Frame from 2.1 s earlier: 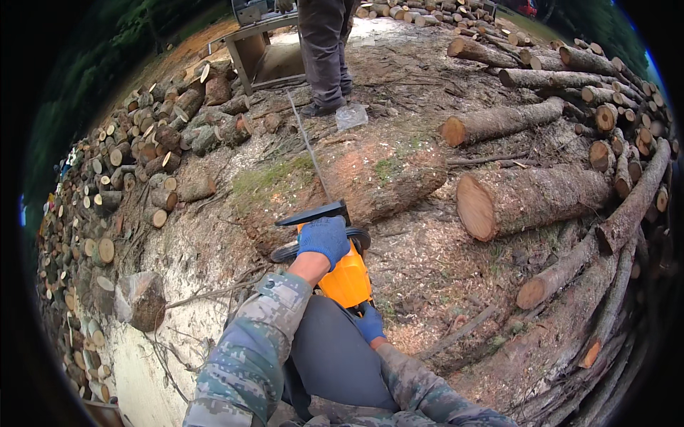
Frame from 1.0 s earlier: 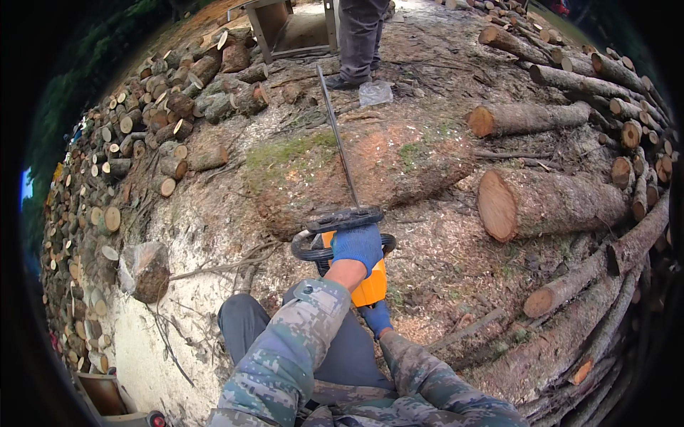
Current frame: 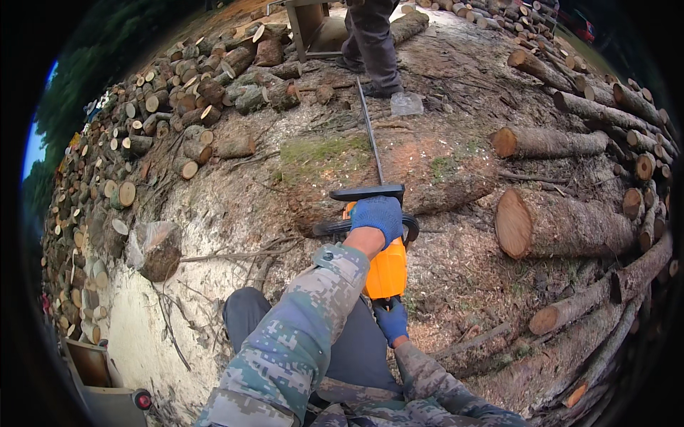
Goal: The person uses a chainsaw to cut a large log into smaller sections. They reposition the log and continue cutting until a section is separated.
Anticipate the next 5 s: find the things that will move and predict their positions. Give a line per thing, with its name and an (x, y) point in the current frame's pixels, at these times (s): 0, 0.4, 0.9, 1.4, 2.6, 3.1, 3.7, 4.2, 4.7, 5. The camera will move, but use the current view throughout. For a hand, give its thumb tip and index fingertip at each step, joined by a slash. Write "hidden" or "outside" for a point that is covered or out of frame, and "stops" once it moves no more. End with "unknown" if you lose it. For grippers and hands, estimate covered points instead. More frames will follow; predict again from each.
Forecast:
orange and black chainsaw: (383, 253) (382, 267) (382, 274) (406, 249) (390, 258) (390, 266) (393, 233) (385, 241) (382, 260) (383, 267)
left hand: (396, 227)/(387, 218) (392, 237)/(389, 228) (393, 246)/(391, 237) (417, 223)/(415, 219) (399, 232)/(397, 227) (413, 253)/(403, 238) (422, 190)/(401, 192) (417, 192)/(394, 198) (413, 216)/(388, 224) (414, 228)/(391, 235)
right hand: (375, 302)/(380, 299) (372, 305)/(378, 297) (369, 305)/(377, 298) (394, 293)/(398, 288) (382, 304)/(386, 301) (378, 300)/(387, 288) (385, 293)/(383, 290) (376, 297)/(381, 295) (373, 305)/(375, 302) (373, 306)/(377, 302)

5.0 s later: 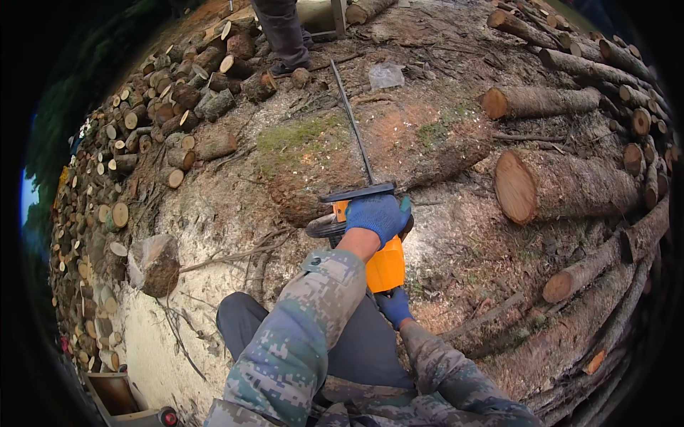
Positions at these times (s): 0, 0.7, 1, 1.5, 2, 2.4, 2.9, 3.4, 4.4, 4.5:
orange and black chainsaw: (379, 249) (362, 262) (376, 255) (379, 222) (375, 208) (377, 214) (357, 213) (357, 185) (346, 193) (347, 197)
left hand: (407, 203)/(383, 214) (389, 222)/(368, 226) (402, 211)/(382, 215) (403, 163)/(382, 172) (393, 138)/(376, 148) (391, 139)/(377, 155) (389, 134)/(363, 149) (379, 114)/(359, 129) (371, 125)/(350, 140) (371, 128)/(351, 143)
right hand: (375, 290)/(379, 285) (359, 294)/(363, 285) (371, 289)/(374, 283) (382, 285)/(386, 285) (378, 280)/(383, 283) (377, 287)/(386, 278) (358, 292)/(370, 292) (359, 271)/(379, 265) (348, 274)/(364, 285) (349, 278)/(365, 287)

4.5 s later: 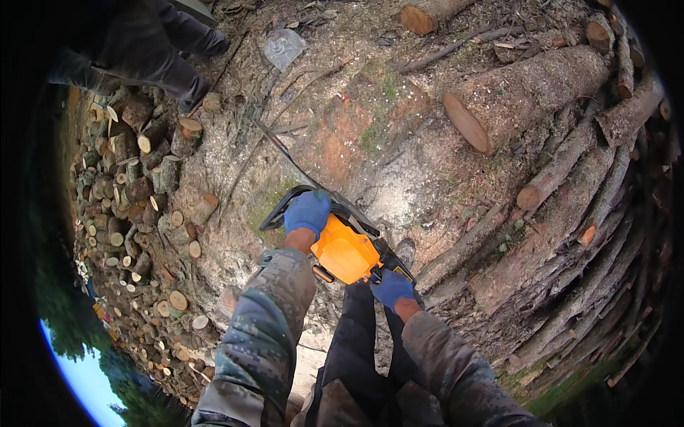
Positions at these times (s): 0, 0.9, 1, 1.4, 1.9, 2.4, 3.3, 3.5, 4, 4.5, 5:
orange and black chainsaw: (340, 243) (361, 252) (363, 253) (369, 254) (373, 253) (363, 250) (356, 248) (354, 247) (350, 245) (354, 246) (362, 250)
left hand: (324, 192)/(316, 204) (352, 210)/(345, 223) (354, 211)/(348, 224) (362, 216)/(355, 227) (369, 218)/(363, 228) (352, 207)/(345, 219) (345, 201)/(338, 213) (342, 199)/(334, 211) (337, 196)/(329, 206) (343, 198)/(335, 209) (353, 207)/(345, 218)
right hand: (370, 283)/(382, 275) (383, 277)/(393, 269) (383, 278)/(393, 270) (386, 276)/(393, 264) (388, 270)/(392, 262) (383, 275)/(391, 263) (380, 278)/(389, 269) (379, 280)/(388, 269) (376, 284)/(387, 270) (379, 282)/(389, 269) (385, 277)/(392, 267)

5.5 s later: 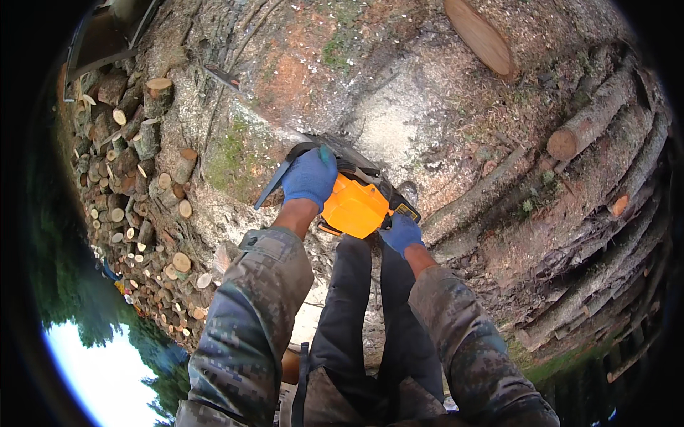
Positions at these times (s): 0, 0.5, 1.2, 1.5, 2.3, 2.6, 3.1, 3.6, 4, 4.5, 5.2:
orange and black chainsaw: (347, 200) (358, 196) (365, 193) (352, 192) (334, 193) (331, 191) (332, 191) (347, 193) (352, 194) (357, 194) (363, 191)
left hand: (327, 148)/(321, 162) (347, 152)/(335, 162) (353, 155)/(344, 167) (339, 146)/(328, 160) (311, 134)/(302, 147) (307, 132)/(298, 144) (308, 132)/(300, 144) (331, 143)/(322, 154) (338, 148)/(327, 161) (347, 154)/(338, 165) (357, 158)/(349, 169)
right hand: (378, 228)/(389, 214) (383, 219)/(391, 205) (385, 210)/(390, 198) (381, 217)/(388, 203) (375, 228)/(384, 217) (372, 230)/(383, 219) (371, 229)/(383, 216) (379, 223)/(389, 209) (383, 218)/(390, 206) (383, 214)/(390, 201) (384, 203)/(387, 195)

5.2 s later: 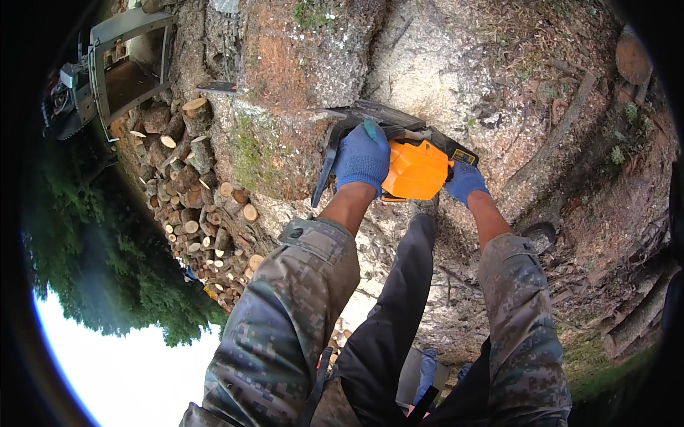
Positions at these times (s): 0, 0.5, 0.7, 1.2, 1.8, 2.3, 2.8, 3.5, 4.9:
orange and black chainsaw: (405, 164) (396, 165) (392, 163) (386, 164) (373, 165) (362, 164) (354, 164) (389, 166) (407, 160)
left hand: (373, 121)/(373, 138) (359, 116)/(358, 131) (354, 113)/(351, 129) (342, 109)/(339, 124) (327, 107)/(326, 123) (311, 103)/(312, 119) (299, 100)/(303, 118) (346, 110)/(348, 128) (380, 114)/(378, 130)
right hand: (442, 177)/(445, 167) (439, 183)/(444, 169) (439, 187)/(444, 171) (437, 193)/(444, 172) (435, 199)/(442, 182) (427, 205)/(438, 190) (418, 212)/(435, 196) (440, 197)/(450, 176) (441, 174)/(442, 161)

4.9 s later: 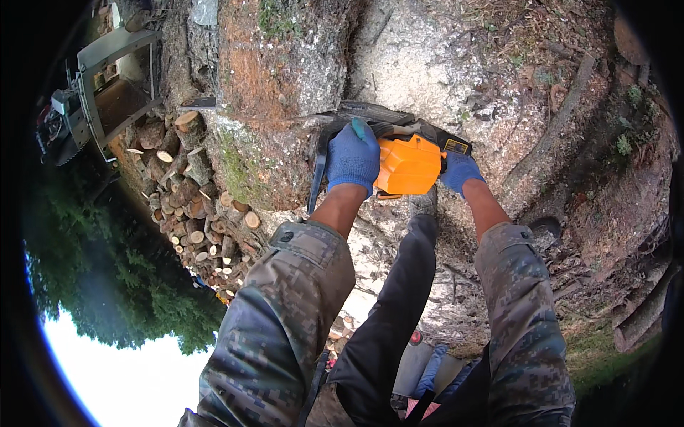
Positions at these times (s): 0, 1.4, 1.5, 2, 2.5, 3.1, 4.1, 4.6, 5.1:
orange and black chainsaw: (398, 161) (388, 163) (386, 164) (379, 166) (369, 168) (358, 170) (336, 171) (356, 169) (377, 166)
left hand: (361, 118)/(362, 135) (346, 116)/(346, 130) (345, 116)/(345, 130) (333, 115)/(332, 130) (319, 114)/(319, 128) (308, 114)/(308, 129) (282, 107)/(286, 124) (303, 112)/(307, 130) (331, 113)/(335, 129)
right hand: (437, 171)/(437, 158) (436, 173)/(438, 160) (437, 178)/(439, 160) (437, 188)/(440, 170) (433, 193)/(437, 177) (430, 201)/(436, 187) (416, 216)/(426, 200) (425, 206)/(438, 185) (437, 193)/(445, 173)

